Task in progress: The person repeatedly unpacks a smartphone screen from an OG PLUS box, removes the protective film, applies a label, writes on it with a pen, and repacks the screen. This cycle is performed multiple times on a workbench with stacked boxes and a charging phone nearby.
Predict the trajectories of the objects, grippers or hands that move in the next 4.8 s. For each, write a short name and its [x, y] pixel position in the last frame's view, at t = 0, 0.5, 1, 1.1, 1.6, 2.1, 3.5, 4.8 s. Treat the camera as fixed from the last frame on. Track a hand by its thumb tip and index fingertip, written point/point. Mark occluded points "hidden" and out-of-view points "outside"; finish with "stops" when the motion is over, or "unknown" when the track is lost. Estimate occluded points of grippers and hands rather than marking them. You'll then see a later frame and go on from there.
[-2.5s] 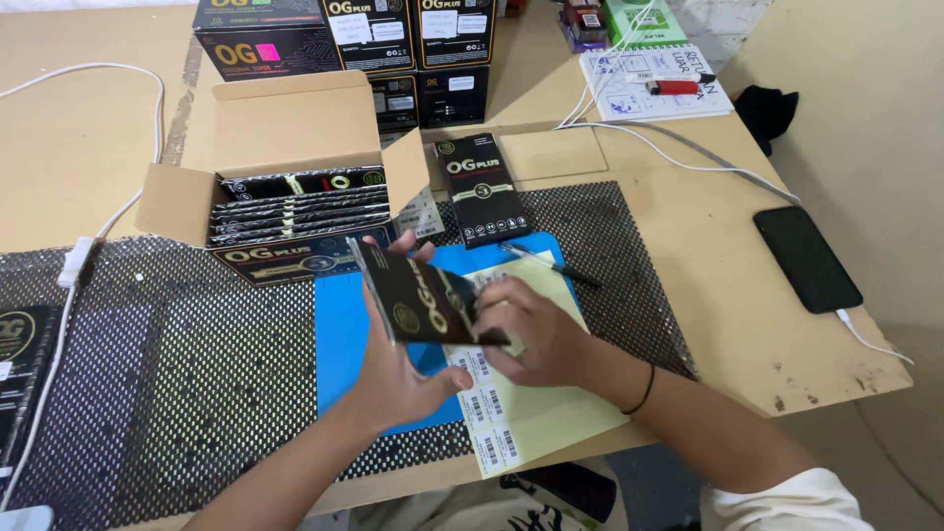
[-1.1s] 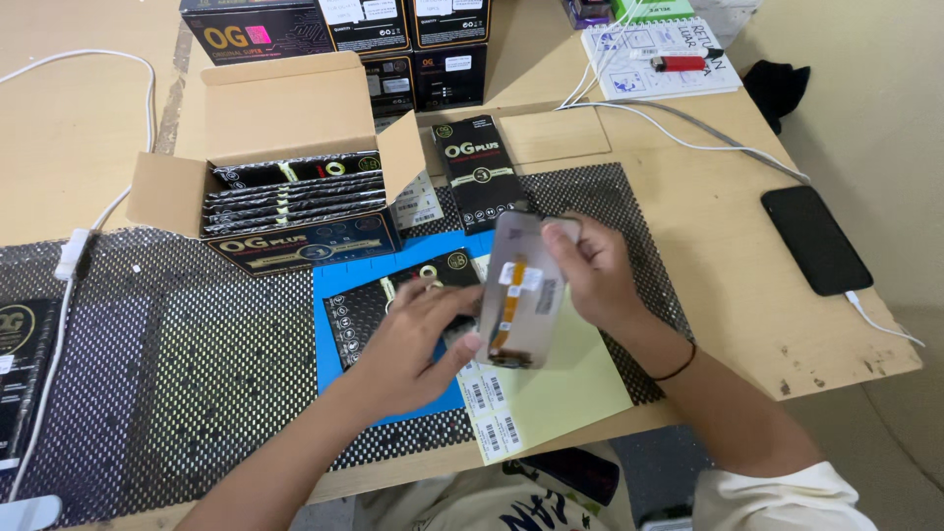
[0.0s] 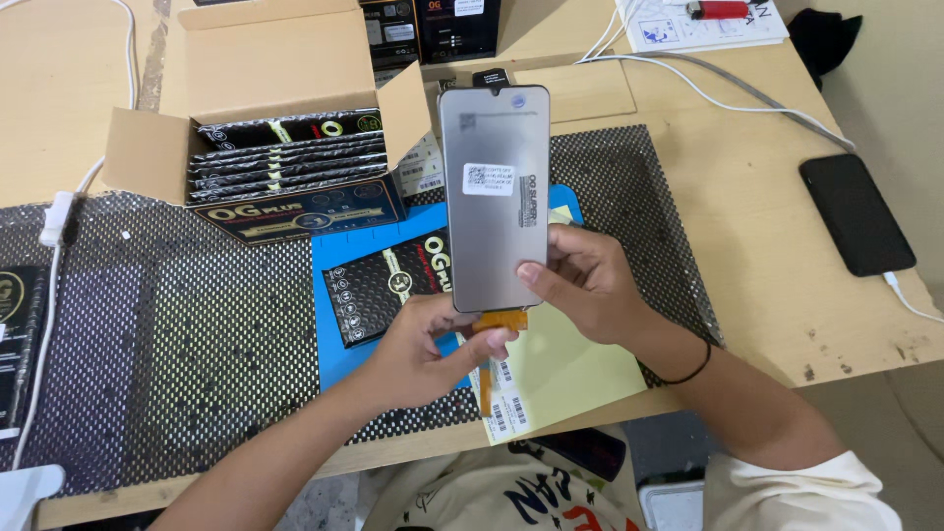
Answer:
phone screen with orange flex cable: [496, 199] [497, 196] [487, 201] [485, 200] [525, 169] [608, 102] [490, 207] [472, 309]
left hand: [506, 339]/[511, 337] [474, 310]/[505, 313] [496, 309]/[507, 308] [497, 306]/[502, 306] [484, 296]/[497, 288] [495, 322]/[499, 282] [507, 362]/[496, 328] [474, 327]/[475, 323]
right hand: [525, 266]/[518, 264] [520, 265]/[504, 253] [504, 272]/[489, 260] [503, 270]/[490, 261] [528, 250]/[520, 242] [597, 168]/[591, 170] [517, 266]/[500, 249] [499, 318]/[494, 323]

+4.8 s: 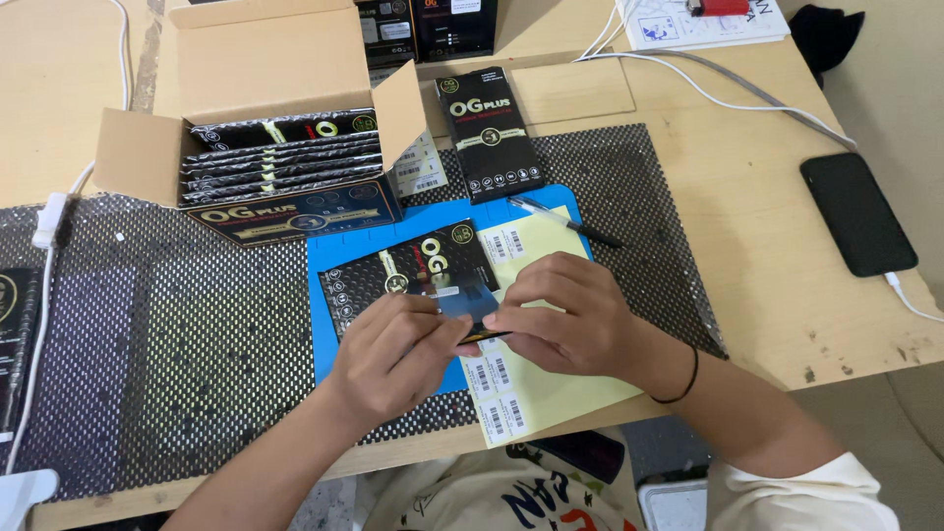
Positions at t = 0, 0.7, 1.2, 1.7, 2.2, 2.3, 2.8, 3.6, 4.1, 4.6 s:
phone screen with orange flex cable: [469, 313] [432, 211] [497, 227] [440, 177] [461, 180] [474, 188] [474, 188] [489, 202] [465, 186] [504, 289]
clear printed protective film: [466, 305] [432, 211] [497, 227] [469, 273] [526, 308] [530, 310] [523, 306] [518, 309] [501, 301] [523, 258]
left hand: [471, 331]/[473, 327] [346, 240]/[361, 240] [485, 312]/[475, 279] [445, 276]/[436, 250] [439, 301]/[420, 259] [437, 307]/[417, 263] [447, 323]/[423, 263] [455, 317]/[447, 269] [432, 298]/[422, 253] [473, 315]/[490, 303]
right hand: [496, 322]/[492, 326] [532, 223]/[534, 217] [575, 181]/[577, 175] [528, 315]/[527, 317] [649, 273]/[649, 273] [652, 268]/[652, 271] [641, 254]/[641, 259] [634, 262]/[632, 266] [603, 276]/[608, 281] [606, 197]/[612, 218]

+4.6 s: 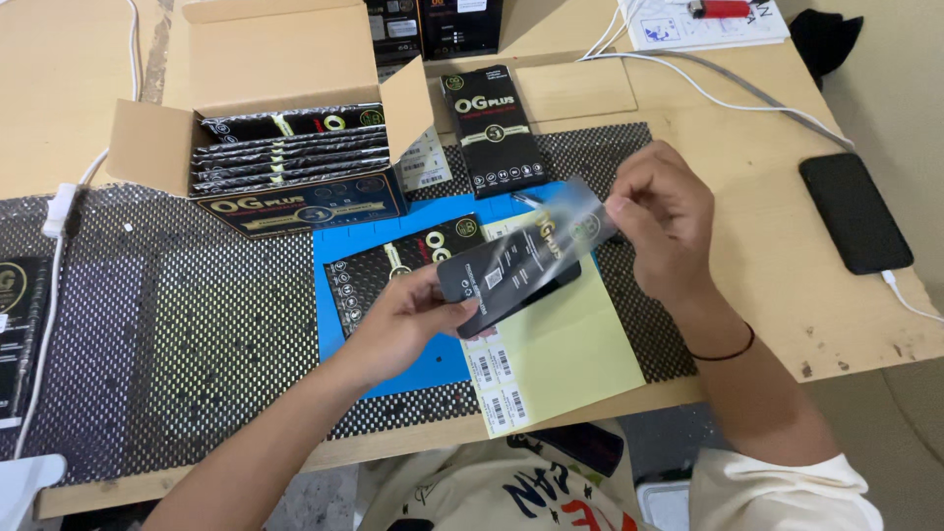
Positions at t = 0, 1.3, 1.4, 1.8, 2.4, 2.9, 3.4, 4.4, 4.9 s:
phone screen with orange flex cable: [509, 280] [505, 277] [508, 272] [500, 233] [472, 194] [483, 206] [481, 209] [539, 308] [436, 242]
clear printed protective film: [528, 249] [509, 259] [514, 256] [521, 231] [472, 194] [483, 206] [481, 209] hidden hidden
left hand: [478, 305]/[494, 294] [419, 257]/[455, 278] [424, 260]/[463, 281] [412, 253]/[448, 264] [404, 248]/[436, 219] [426, 276]/[442, 234] [429, 274]/[449, 231] [452, 288]/[520, 302] [430, 263]/[438, 244]
right hand: [610, 189]/[616, 211] [612, 220]/[613, 233] [616, 217]/[619, 232] [624, 209]/[627, 220] [521, 259]/[508, 235] [489, 280]/[454, 259] [545, 216]/[518, 184] [559, 281]/[575, 270] [524, 224]/[525, 226]

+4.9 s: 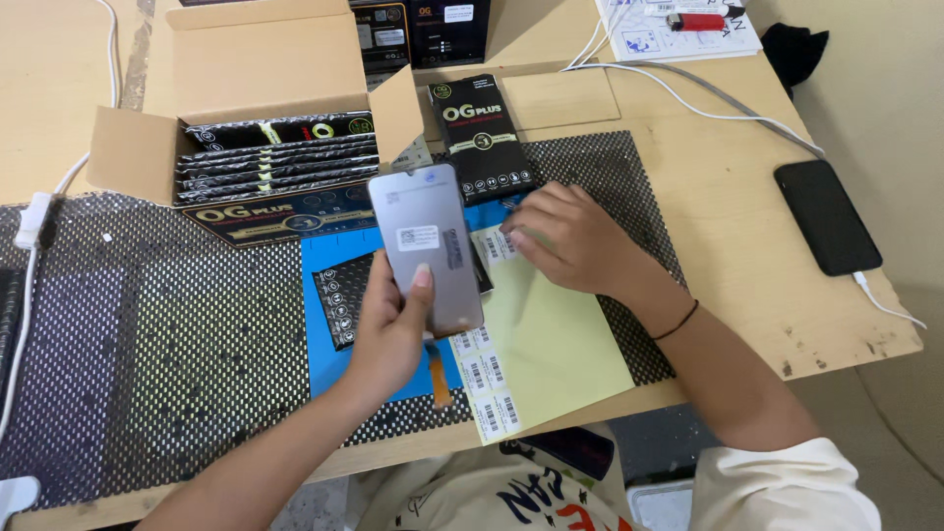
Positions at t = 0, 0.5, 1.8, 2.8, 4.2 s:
phone screen with orange flex cable: [426, 251] [433, 257] [429, 257] [478, 281] [439, 305]
small white barcode label: [485, 248] [485, 248] [485, 248] [494, 261] [427, 286]
left hand: [421, 271]/[429, 252] [432, 277]/[442, 256] [427, 276]/[439, 257] [464, 307]/[473, 296] [400, 268]/[416, 255]
right hand: [513, 232]/[514, 234] [508, 240]/[506, 231] [523, 248]/[497, 238] [506, 260]/[507, 256] [570, 254]/[579, 242]

